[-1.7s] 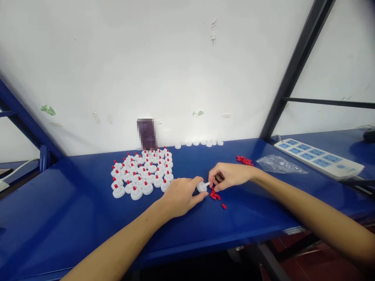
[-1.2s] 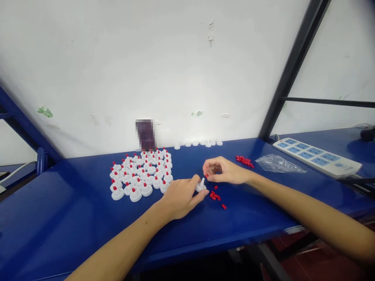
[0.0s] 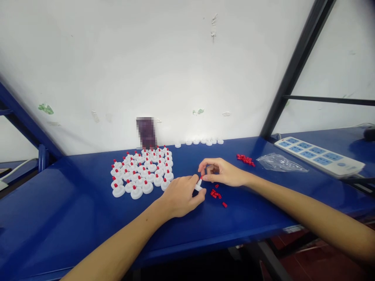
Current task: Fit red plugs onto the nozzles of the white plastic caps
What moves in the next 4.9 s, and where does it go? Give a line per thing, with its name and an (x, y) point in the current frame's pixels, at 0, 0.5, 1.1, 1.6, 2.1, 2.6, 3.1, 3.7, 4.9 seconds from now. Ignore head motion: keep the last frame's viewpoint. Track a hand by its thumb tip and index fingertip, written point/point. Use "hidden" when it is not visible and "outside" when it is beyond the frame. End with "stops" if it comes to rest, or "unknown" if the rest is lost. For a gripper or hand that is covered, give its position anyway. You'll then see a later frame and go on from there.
white plastic nozzle cap: (198, 186) (196, 180) (196, 184) (196, 183) (198, 182) (200, 187) (201, 187) (202, 188) (205, 192)
left hand: (204, 189)/(196, 191) (201, 184)/(193, 180) (198, 187)/(192, 188) (201, 186)/(193, 187) (207, 187)/(194, 188) (207, 189)/(195, 194) (208, 188)/(195, 195) (210, 191)/(197, 197) (214, 200)/(198, 189)
right hand: (202, 179)/(201, 176) (202, 175)/(201, 176) (202, 178)/(200, 180) (203, 176)/(200, 180) (205, 187)/(205, 177) (202, 190)/(200, 177) (197, 192)/(196, 176) (200, 195)/(196, 180) (201, 201)/(204, 189)

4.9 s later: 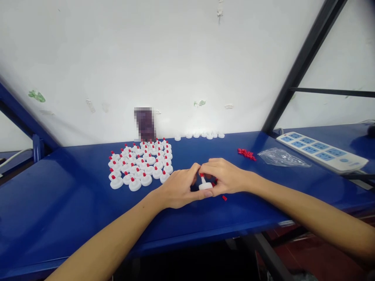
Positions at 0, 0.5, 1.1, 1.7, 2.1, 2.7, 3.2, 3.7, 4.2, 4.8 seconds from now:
white plastic nozzle cap: (205, 185) (205, 188) (204, 193) (202, 174) (196, 177) (198, 172) (196, 176) (194, 181) (193, 177) hidden
white plastic nozzle cap: (178, 137) (178, 137) (178, 137) (178, 137) (178, 137) (178, 137) (178, 137) (173, 145) (204, 149) (221, 168)
small red plug: (202, 175) (202, 177) (202, 183) (205, 166) hidden hidden hidden hidden hidden hidden
left hand: (215, 193)/(198, 182) (211, 196)/(196, 183) (213, 202)/(200, 189) (207, 180)/(203, 173) (201, 179)/(201, 176) (199, 178)/(201, 168) (202, 185)/(202, 175) (203, 185)/(203, 176) (201, 182)/(200, 172) (181, 172)/(196, 168)
right hand: (201, 194)/(204, 182) (207, 192)/(204, 185) (209, 197)/(206, 193) (205, 179)/(213, 171) (202, 169)/(209, 168) (205, 167)/(203, 169) (183, 147)/(182, 140) (173, 146)/(174, 142) (206, 154)/(200, 146) (220, 181)/(218, 178)

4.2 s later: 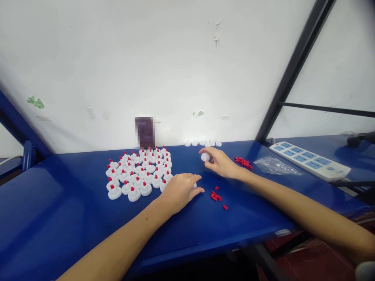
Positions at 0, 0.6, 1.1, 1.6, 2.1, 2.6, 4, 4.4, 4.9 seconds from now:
white plastic nozzle cap: (195, 185) hidden hidden hidden hidden hidden hidden hidden (180, 177)
white plastic nozzle cap: (205, 157) (222, 176) (216, 172) (210, 169) (207, 166) (207, 170) (210, 181) (214, 182) (213, 185)
small red plug: (216, 188) (217, 187) (206, 175) hidden hidden hidden hidden (206, 175) (204, 179)
left hand: (202, 190)/(201, 181) (183, 180)/(197, 176) (202, 180)/(208, 177) (199, 174)/(208, 171) (202, 178)/(211, 175) (204, 178)/(212, 175) (199, 173)/(206, 174) (202, 185)/(207, 165) (226, 202)/(207, 169)
right hand: (207, 162)/(201, 155) (221, 189)/(219, 187) (205, 182)/(208, 182) (204, 161)/(200, 171) (202, 170)/(196, 166) (202, 175)/(200, 176) (202, 186)/(200, 182) (201, 186)/(212, 183) (203, 185)/(204, 184)

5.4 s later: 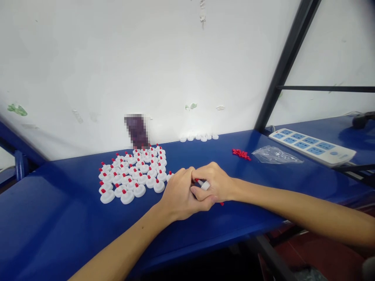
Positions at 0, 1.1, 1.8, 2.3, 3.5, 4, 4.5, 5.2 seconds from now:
white plastic nozzle cap: (205, 186) (197, 164) (170, 165) stops
white plastic nozzle cap: (183, 139) (183, 139) (183, 139) (180, 143) (206, 161) (204, 163) (207, 170) (211, 174)
small red plug: (196, 181) (193, 163) (169, 160) stops
left hand: (214, 197)/(195, 188) (206, 198)/(202, 204) (204, 194)/(200, 202) (204, 199)/(204, 201) (202, 194)/(205, 194) (199, 192)/(203, 194) (198, 189)/(201, 191) (197, 182)/(199, 183)
right hand: (195, 187)/(203, 187) (193, 167)/(192, 165) (176, 145)/(176, 142) (179, 146)/(180, 141) (202, 155)/(204, 159) (199, 168)/(197, 165) (203, 176)/(202, 176) (206, 180)/(208, 181)

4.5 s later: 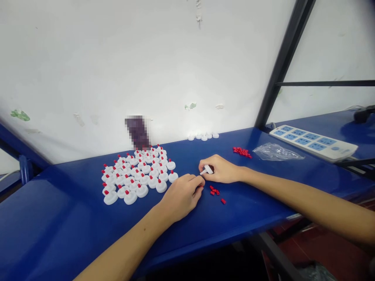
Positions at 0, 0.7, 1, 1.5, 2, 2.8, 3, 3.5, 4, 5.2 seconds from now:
white plastic nozzle cap: (208, 169) (211, 173) (210, 174) (210, 171) (211, 176) (213, 172) (217, 172) (209, 181) hidden (172, 157)
white plastic nozzle cap: (191, 137) (191, 137) (191, 137) (191, 137) (191, 137) (191, 137) (191, 137) (191, 137) (191, 137) (182, 137)
small red plug: hidden (201, 179) (203, 179) hidden hidden (206, 165) (207, 167) (199, 176) hidden (171, 152)
left hand: (199, 188)/(203, 190) (198, 182)/(200, 182) (199, 181)/(201, 182) (196, 179)/(201, 183) (198, 180)/(203, 183) (199, 181)/(203, 181) (199, 181)/(203, 180) (217, 189)/(200, 182) (202, 180)/(196, 181) (200, 191)/(199, 187)
right hand: (204, 175)/(203, 175) (207, 179)/(209, 180) (206, 182)/(207, 180) (202, 177)/(203, 180) (199, 188)/(202, 187) (207, 168)/(206, 174) (210, 166)/(207, 175) (195, 167)/(201, 183) (177, 172)/(190, 183) (177, 141)/(178, 139)

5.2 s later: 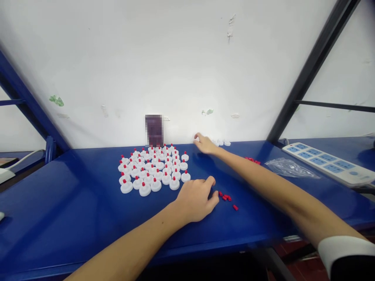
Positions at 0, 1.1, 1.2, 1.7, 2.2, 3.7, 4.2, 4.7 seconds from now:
white plastic nozzle cap: (197, 140) (214, 169) (217, 171) (225, 174) (232, 179) (227, 179) (224, 183) (225, 177)
left hand: (216, 192)/(214, 188) (215, 186)/(217, 186) (214, 183)/(215, 183) (212, 177)/(215, 175) (216, 180)/(220, 179) (238, 193)/(218, 184) (235, 193)/(215, 187) (233, 188)/(218, 183)
right hand: (193, 142)/(193, 141) (216, 164)/(217, 164) (217, 167)/(219, 166) (218, 173)/(220, 171) (219, 168)/(221, 170) (211, 178)/(219, 187) (210, 180)/(221, 187) (212, 174)/(215, 179)

